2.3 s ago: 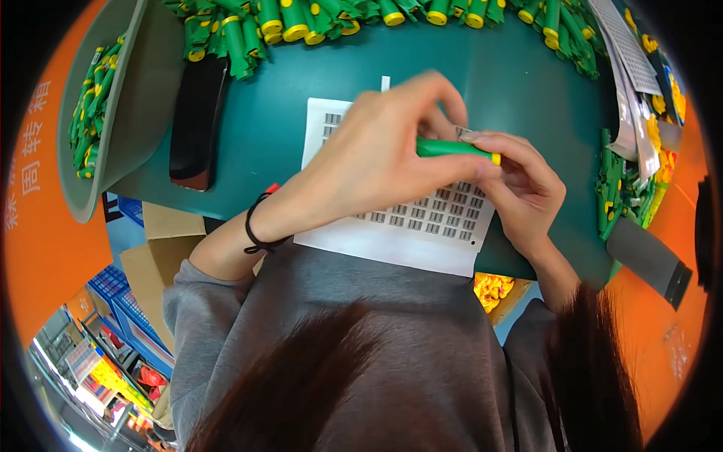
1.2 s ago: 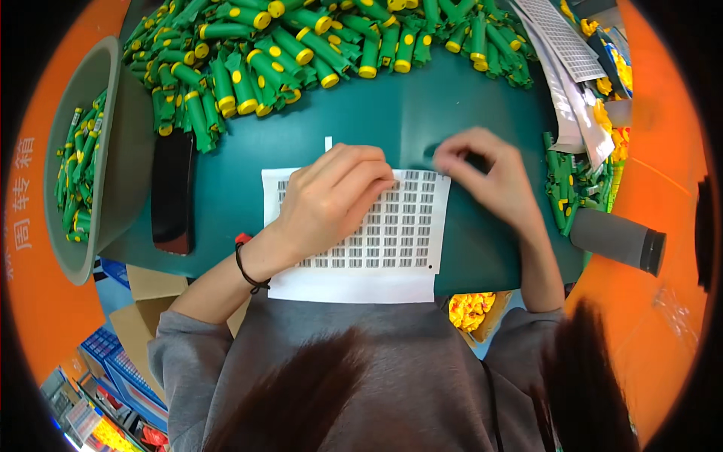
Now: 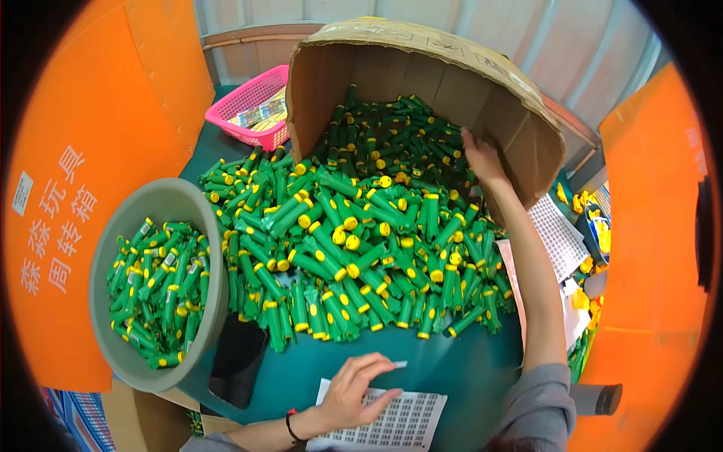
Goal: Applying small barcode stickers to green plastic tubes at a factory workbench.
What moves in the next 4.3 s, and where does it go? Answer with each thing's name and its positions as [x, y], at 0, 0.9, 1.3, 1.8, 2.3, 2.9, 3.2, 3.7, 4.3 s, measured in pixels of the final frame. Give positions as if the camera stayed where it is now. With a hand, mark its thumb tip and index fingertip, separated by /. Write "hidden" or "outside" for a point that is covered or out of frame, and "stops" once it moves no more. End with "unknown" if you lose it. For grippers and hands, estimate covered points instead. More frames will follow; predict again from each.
heap of green tubes with yellow caps: [361, 226] [360, 237] [359, 244] [354, 248] [344, 240] [355, 257] [345, 267] [372, 340] [372, 340]
small barcode sticker: [400, 365] [393, 371] [392, 368] [393, 368] [392, 368] [397, 361] [388, 356] [390, 353] [388, 363]
left hand: [397, 391]/[391, 365] [392, 399]/[387, 367] [393, 394]/[386, 363] [391, 395]/[379, 363] [392, 398]/[380, 363] [390, 388]/[384, 358] [389, 383]/[384, 357] [387, 372]/[381, 354] [375, 366]/[375, 362]
right hand: [460, 132]/[466, 137] [431, 159]/[427, 161] [434, 106]/[434, 111] [392, 137]/[399, 126] [373, 96]/[370, 111] [368, 151]/[366, 153] [359, 168]/[358, 178] [458, 308]/[473, 291] [471, 321]/[479, 306]

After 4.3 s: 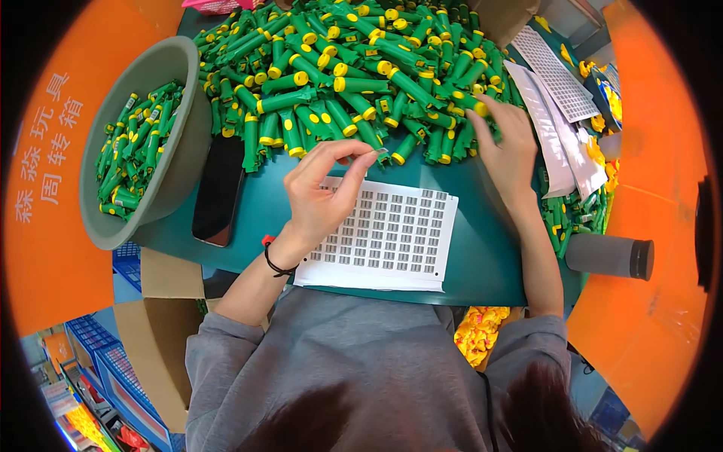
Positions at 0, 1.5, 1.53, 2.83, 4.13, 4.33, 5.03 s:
green tube with yellow cap: hidden hidden hidden [474, 145] [461, 174] [443, 193] [431, 204]
small barcode sticker: [381, 150] [441, 208] [440, 207] hidden hidden hidden hidden
left hand: [366, 157]/[364, 148] [422, 209]/[420, 202] [422, 209]/[420, 202] [411, 203]/[410, 190] [415, 207]/[413, 199] [422, 191]/[421, 182] [429, 206]/[429, 197]
right hand: [474, 117]/[480, 97] [437, 224]/[444, 192] [438, 224]/[444, 192] [452, 212]/[455, 201] [470, 186]/[464, 159] [455, 207]/[457, 174] [450, 222]/[456, 188]

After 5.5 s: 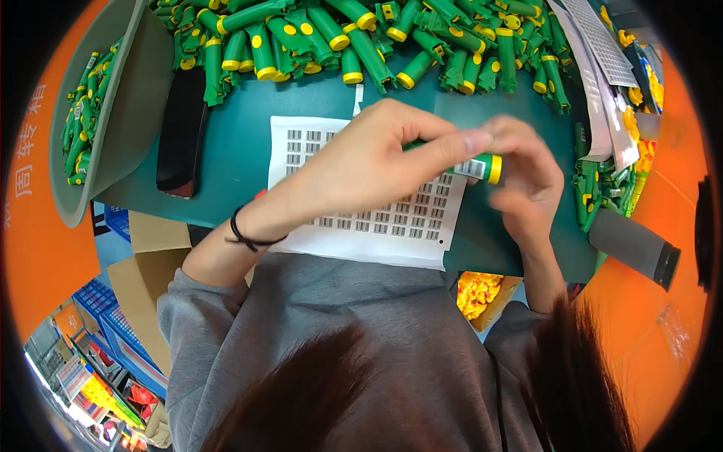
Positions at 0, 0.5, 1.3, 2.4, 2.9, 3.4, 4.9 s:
green tube with yellow cap: [454, 162] [429, 217] hidden hidden hidden hidden hidden
green tube with yellow cap: hidden hidden [503, 111] [465, 135] [459, 140] [456, 144] [334, 118]
left hand: [467, 167]/[457, 171] [448, 221]/[442, 206] [438, 151]/[440, 137] [468, 137]/[460, 122] [467, 141]/[460, 128] [481, 152]/[467, 150] [311, 137]/[311, 87]
right hand: [493, 204]/[485, 135] [463, 201]/[377, 145] [514, 118]/[514, 86] unknown

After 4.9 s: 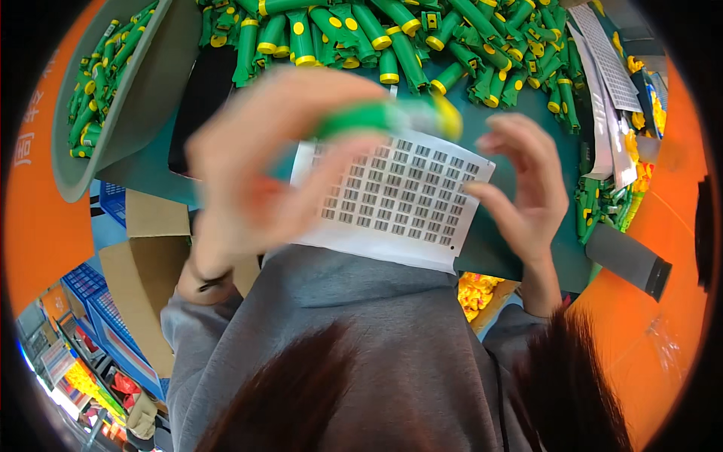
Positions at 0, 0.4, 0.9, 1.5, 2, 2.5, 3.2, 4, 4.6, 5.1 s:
barcode sticker sheet: [393, 190] [388, 182] [400, 177] [413, 176] [408, 178] [401, 198] [402, 202] [393, 187] [396, 178] [394, 177]
left hand: [359, 134]/[369, 84] [219, 81]/[217, 51] [338, 164]/[318, 112] [331, 167]/[322, 120] [343, 169]/[330, 106] [340, 154]/[345, 146] [369, 173]/[367, 159] [364, 157]/[373, 118] [261, 90]/[229, 56] [234, 105]/[184, 92]
right hand: [470, 177]/[493, 124] [476, 174]/[480, 156] [482, 179]/[495, 145] [483, 175]/[491, 146] [486, 174]/[492, 144] [488, 168]/[486, 156] [466, 177]/[467, 164] [415, 157]/[417, 129] stops

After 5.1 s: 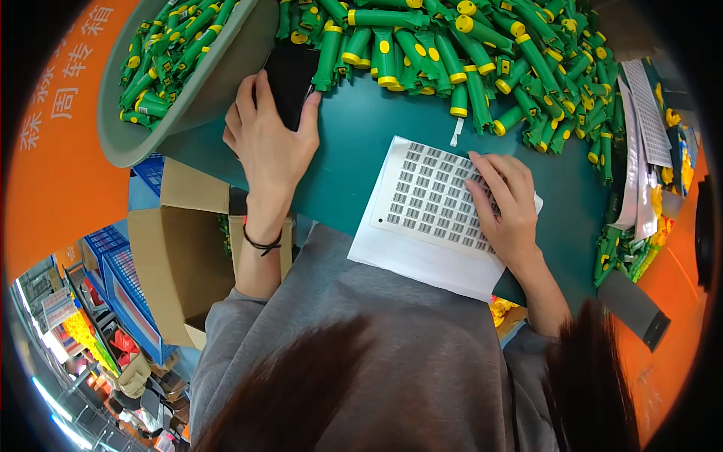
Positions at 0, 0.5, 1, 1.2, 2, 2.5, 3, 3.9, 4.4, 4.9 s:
barcode sticker sheet: [446, 198] [445, 199] [445, 204] [445, 202] [452, 206] [455, 205] [455, 202] [460, 209] stops
black smartphone: [285, 90] [280, 109] stops
left hand: [311, 100]/[262, 76] [343, 121]/[316, 79] [425, 187]/[453, 158] [418, 181]/[451, 154] [434, 181]/[477, 168] [438, 181]/[472, 162] [410, 157]/[416, 132] [397, 147]/[398, 138] [453, 204]/[451, 195] [466, 206]/[463, 194]
right hand: [472, 182]/[474, 156] [475, 183]/[471, 156] [473, 184]/[468, 159] [485, 181]/[491, 153] [511, 207]/[522, 185] [522, 207]/[535, 188] [547, 179]/[549, 156] [474, 208]/[470, 186] [469, 221]/[474, 186] [469, 224]/[478, 188]

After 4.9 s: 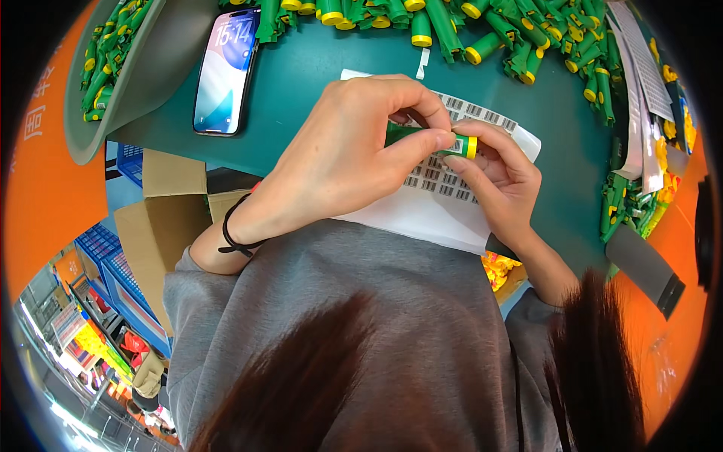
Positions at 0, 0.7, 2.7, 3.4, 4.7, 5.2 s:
green tube with yellow cap: hidden hidden [513, 123] [472, 123] [472, 127] [439, 55]
left hand: [439, 141]/[434, 129] [463, 156]/[448, 118] [482, 139]/[471, 48] [486, 122]/[485, 114] [492, 123]/[483, 112] [403, 44]/[406, 69]
right hand: [450, 167]/[454, 123] [459, 172]/[462, 124] [501, 147]/[507, 102] [486, 150]/[498, 101] [488, 152]/[495, 107] [493, 140]/[506, 93]

